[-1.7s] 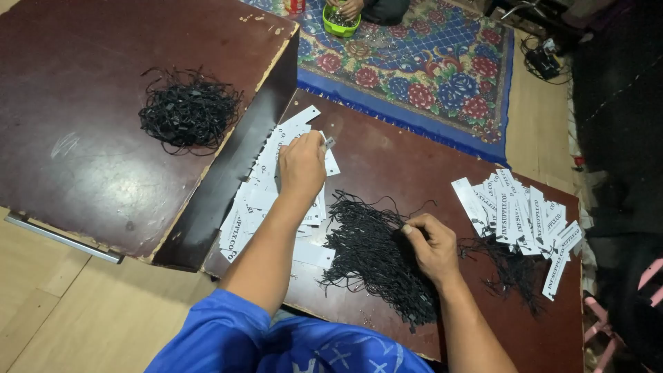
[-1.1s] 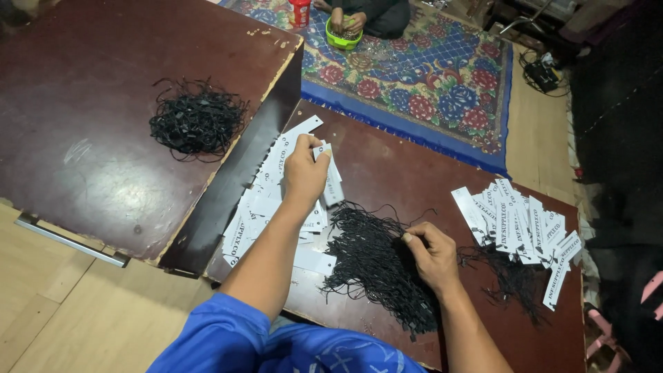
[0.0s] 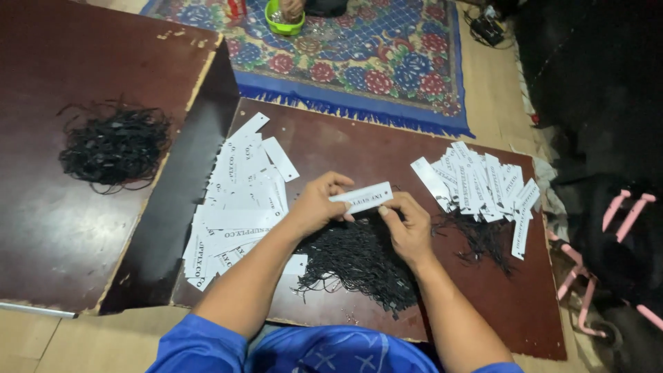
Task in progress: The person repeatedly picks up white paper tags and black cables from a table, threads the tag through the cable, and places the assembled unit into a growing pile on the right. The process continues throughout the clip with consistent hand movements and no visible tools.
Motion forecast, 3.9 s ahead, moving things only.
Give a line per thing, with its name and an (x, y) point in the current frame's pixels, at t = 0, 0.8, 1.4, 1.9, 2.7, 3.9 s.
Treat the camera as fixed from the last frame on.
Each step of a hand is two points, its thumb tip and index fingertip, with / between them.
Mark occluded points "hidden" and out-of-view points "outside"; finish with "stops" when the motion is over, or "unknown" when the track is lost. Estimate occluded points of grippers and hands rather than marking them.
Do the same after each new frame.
white paper tag: (362, 198) (362, 224) (364, 226) (363, 225) (363, 228) (360, 238)
left hand: (347, 207)/(350, 185) (371, 216)/(379, 202) (373, 216)/(379, 198) (373, 217)/(378, 200) (374, 219)/(378, 203) (367, 217)/(369, 218)
right hand: (382, 204)/(380, 206) (378, 209)/(379, 213) (379, 209)/(379, 211) (378, 208)/(379, 212) (379, 207)/(381, 210) (368, 221)/(371, 225)

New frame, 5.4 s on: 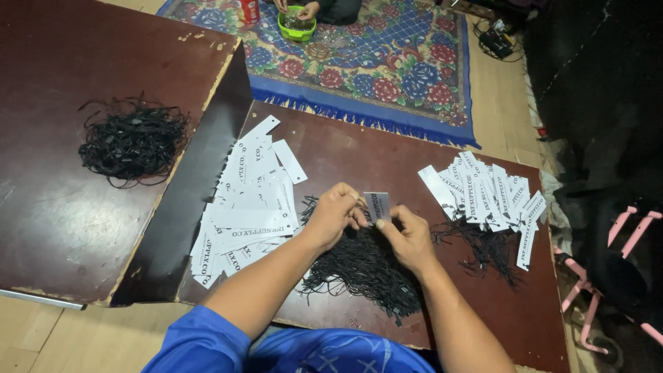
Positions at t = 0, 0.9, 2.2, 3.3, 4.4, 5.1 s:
white paper tag: (377, 207) (384, 196) (417, 174) (481, 189) (467, 187) (467, 187)
thin black cable: (368, 214) (374, 215) (379, 201) (463, 217) hidden hidden
left hand: (356, 198)/(358, 197) (362, 208)/(359, 208) (351, 191)/(347, 197) (371, 225)/(378, 221) (351, 200)/(354, 195) (353, 201)/(354, 195)
right hand: (378, 219)/(381, 222) (386, 216)/(389, 216) (409, 204)/(410, 204) (485, 210)/(484, 200) (413, 217)/(412, 209) (413, 226)/(415, 227)

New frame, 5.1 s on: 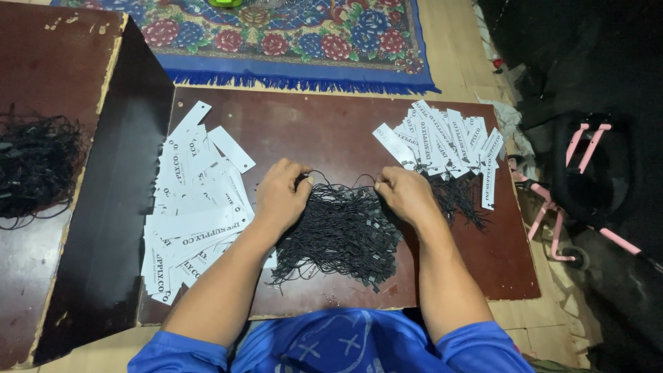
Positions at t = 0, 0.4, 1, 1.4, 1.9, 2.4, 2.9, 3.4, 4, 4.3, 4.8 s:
left hand: (310, 179)/(310, 173) (309, 179)/(311, 173) (318, 190)/(326, 178) (324, 200)/(328, 183) (324, 200)/(323, 188) (324, 202)/(325, 189) (323, 194)/(323, 168) (324, 197)/(330, 177) (326, 201)/(326, 184) stops
right hand: (378, 191)/(381, 192) (376, 191)/(379, 187) (373, 183)/(372, 178) (346, 191)/(349, 189) (345, 190)/(351, 190) (345, 192)/(349, 190) (376, 185)/(373, 185) (368, 191)/(371, 187) (350, 186)/(352, 183) (338, 188)/(339, 185) (339, 189)/(343, 187)

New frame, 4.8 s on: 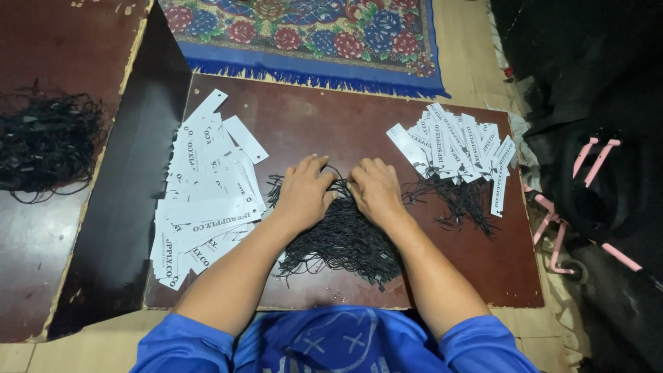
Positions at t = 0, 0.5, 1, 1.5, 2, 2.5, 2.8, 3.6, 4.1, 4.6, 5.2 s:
thin black cable: hidden hidden hidden hidden (346, 179) (344, 184) (359, 172) (362, 159) (358, 173) (347, 185) (347, 189)
left hand: (333, 194)/(333, 178) (334, 194)/(334, 183) (333, 196)/(334, 182) (333, 195)/(334, 182) (334, 191)/(329, 174) (346, 194)/(340, 184) (336, 182)/(331, 183) (316, 161)/(314, 166) (322, 164)/(317, 170) (342, 191)/(347, 174) (340, 188)/(349, 184)
right hand: (349, 186)/(354, 184) (348, 185)/(354, 182) (353, 180)/(359, 180) (354, 182)/(359, 182) (356, 180)/(355, 178) (349, 186)/(347, 185) (383, 165)/(380, 163) (413, 159)/(411, 152) (398, 166)/(394, 160) (354, 191)/(351, 179) (349, 192)/(351, 195)

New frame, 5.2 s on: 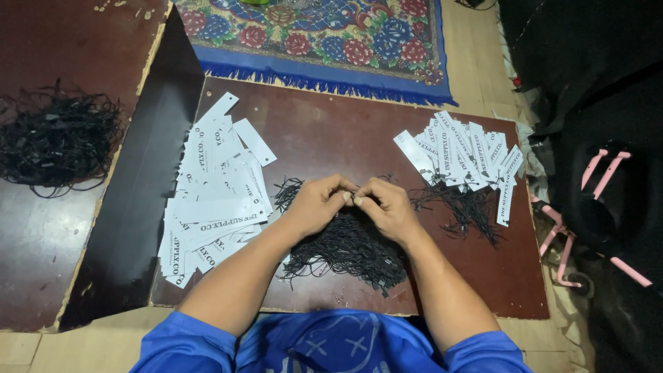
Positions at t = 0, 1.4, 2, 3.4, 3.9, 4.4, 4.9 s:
white paper tag: (219, 110) (219, 110) (218, 112) (261, 110) (312, 162) (270, 194) (312, 165)
left hand: (347, 193)/(355, 189) (247, 143)/(234, 131) (269, 144)/(246, 122) (252, 119)/(253, 90) (308, 163)/(304, 161) (259, 185)/(260, 196) (309, 149)/(316, 148)
right hand: (355, 197)/(357, 200) (367, 188)/(367, 193) stops

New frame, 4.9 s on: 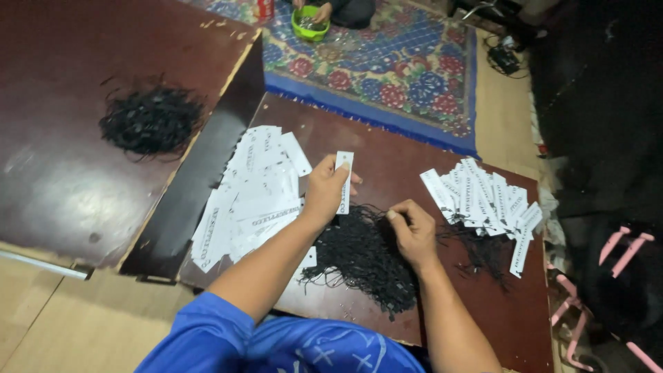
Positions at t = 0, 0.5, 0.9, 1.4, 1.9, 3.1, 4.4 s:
white paper tag: (343, 182) (349, 201) (358, 206) (371, 220) (372, 221) (368, 235) (374, 238)
left hand: (345, 166)/(351, 167) (353, 176)/(372, 180) (367, 192)/(377, 183) (380, 214)/(386, 202) (382, 217)/(386, 203) (377, 212)/(380, 213) (375, 210)/(376, 214)

